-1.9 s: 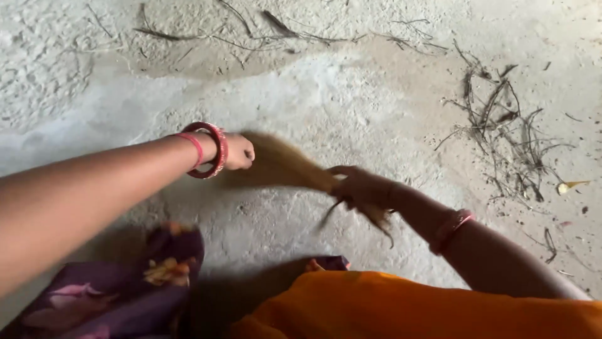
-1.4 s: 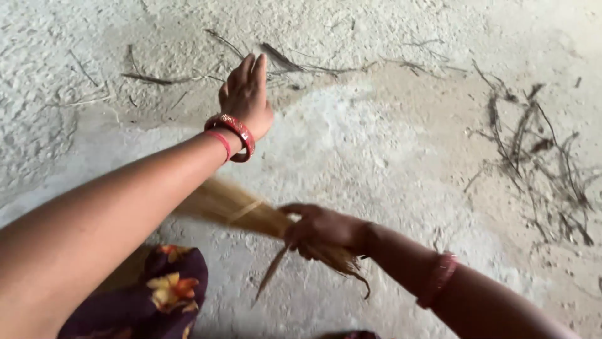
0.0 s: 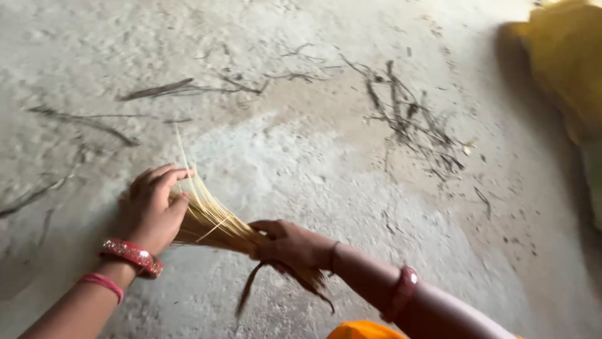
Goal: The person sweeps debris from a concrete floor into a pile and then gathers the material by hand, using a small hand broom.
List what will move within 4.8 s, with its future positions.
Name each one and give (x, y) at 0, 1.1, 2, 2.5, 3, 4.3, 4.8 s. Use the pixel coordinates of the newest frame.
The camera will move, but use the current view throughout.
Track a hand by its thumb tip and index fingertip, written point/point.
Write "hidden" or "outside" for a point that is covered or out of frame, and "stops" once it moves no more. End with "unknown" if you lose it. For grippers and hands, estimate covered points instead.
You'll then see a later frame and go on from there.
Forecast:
small straw hand broom: (230, 235) (281, 189) (299, 195) (304, 199) (298, 201) (306, 73) (230, 96)
left hand: (183, 194)/(185, 173) (184, 244)/(188, 205) (212, 238)/(268, 212) (222, 236)/(281, 216) (229, 239)/(281, 218) (214, 181)/(250, 150) (202, 199)/(223, 166)
right hand: (251, 248)/(246, 231) (305, 222)/(303, 204) (324, 229)/(323, 200) (330, 233)/(328, 204) (325, 234)/(322, 204) (320, 84)/(317, 68) (266, 116)/(267, 116)

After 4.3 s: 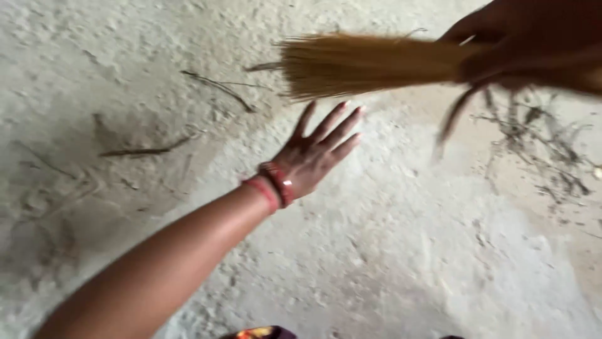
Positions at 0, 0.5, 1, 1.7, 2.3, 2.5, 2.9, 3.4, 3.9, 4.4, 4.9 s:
small straw hand broom: (433, 62) (352, 77) (309, 123) (272, 121) (245, 138) (248, 141) (239, 146) (213, 151) (201, 152) (192, 153) (200, 151)
left hand: (317, 154)/(357, 132) (302, 169)/(328, 142) (347, 188)/(348, 190) (292, 128)/(301, 143) (280, 172)/(278, 170) (282, 177)/(278, 171) (285, 186)/(277, 176) (267, 182)/(259, 174) (257, 180)/(247, 173) (250, 181)/(240, 178) (255, 178)/(245, 174)
right hand: (448, 76)/(444, 59) (384, 101)/(380, 101) (335, 142)/(327, 147) (301, 126)/(289, 123) (289, 159)/(273, 154) (287, 171)/(277, 166) (295, 181)/(283, 174) (272, 177)/(260, 168) (259, 178)/(247, 170) (252, 177)/(240, 172) (264, 162)/(253, 155)

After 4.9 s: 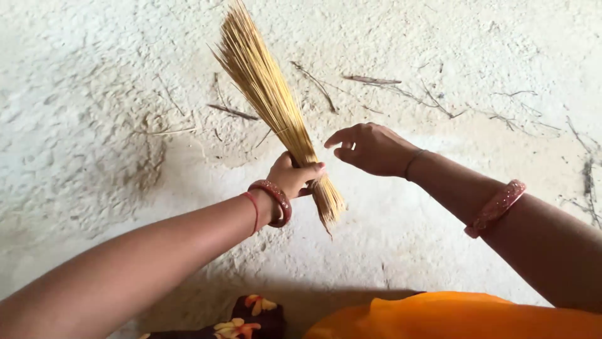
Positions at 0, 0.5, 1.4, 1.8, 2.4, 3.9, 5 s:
small straw hand broom: (287, 127) (296, 127) (326, 121) (324, 120) (317, 127) (292, 114) (303, 119)
left hand: (322, 166)/(314, 161) (331, 168)/(322, 165) (359, 166)/(350, 164) (357, 167)/(350, 164) (349, 168)/(342, 166) (327, 151)/(323, 151) (336, 155)/(331, 155)
right hand: (338, 152)/(329, 145) (366, 156)/(356, 148) (448, 146)/(435, 127) (437, 149)/(427, 132) (374, 164)/(363, 142) (315, 142)/(310, 112) (324, 148)/(322, 118)

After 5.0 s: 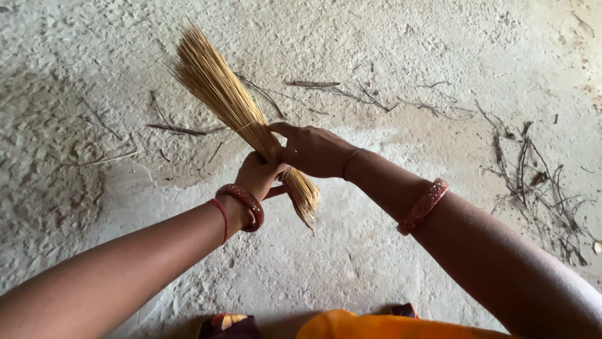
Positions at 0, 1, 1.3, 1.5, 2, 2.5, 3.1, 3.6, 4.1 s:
small straw hand broom: (252, 128) (260, 128) (258, 127) (257, 127) (254, 128) (236, 120) (241, 117) stops
left hand: (290, 158)/(285, 159) (298, 159)/(294, 163) (297, 160)/(294, 165) (298, 159)/(294, 163) (296, 160)/(292, 163) (275, 141)/(278, 153) (280, 142)/(282, 148) (286, 144)/(281, 145) (289, 143)/(286, 147)
right hand: (277, 153)/(270, 125) (282, 150)/(277, 127) (283, 151)/(277, 127) (284, 152)/(277, 128) (280, 152)/(276, 129) (279, 156)/(276, 124) (290, 160)/(282, 129) (285, 149)/(284, 125) (286, 149)/(285, 129)

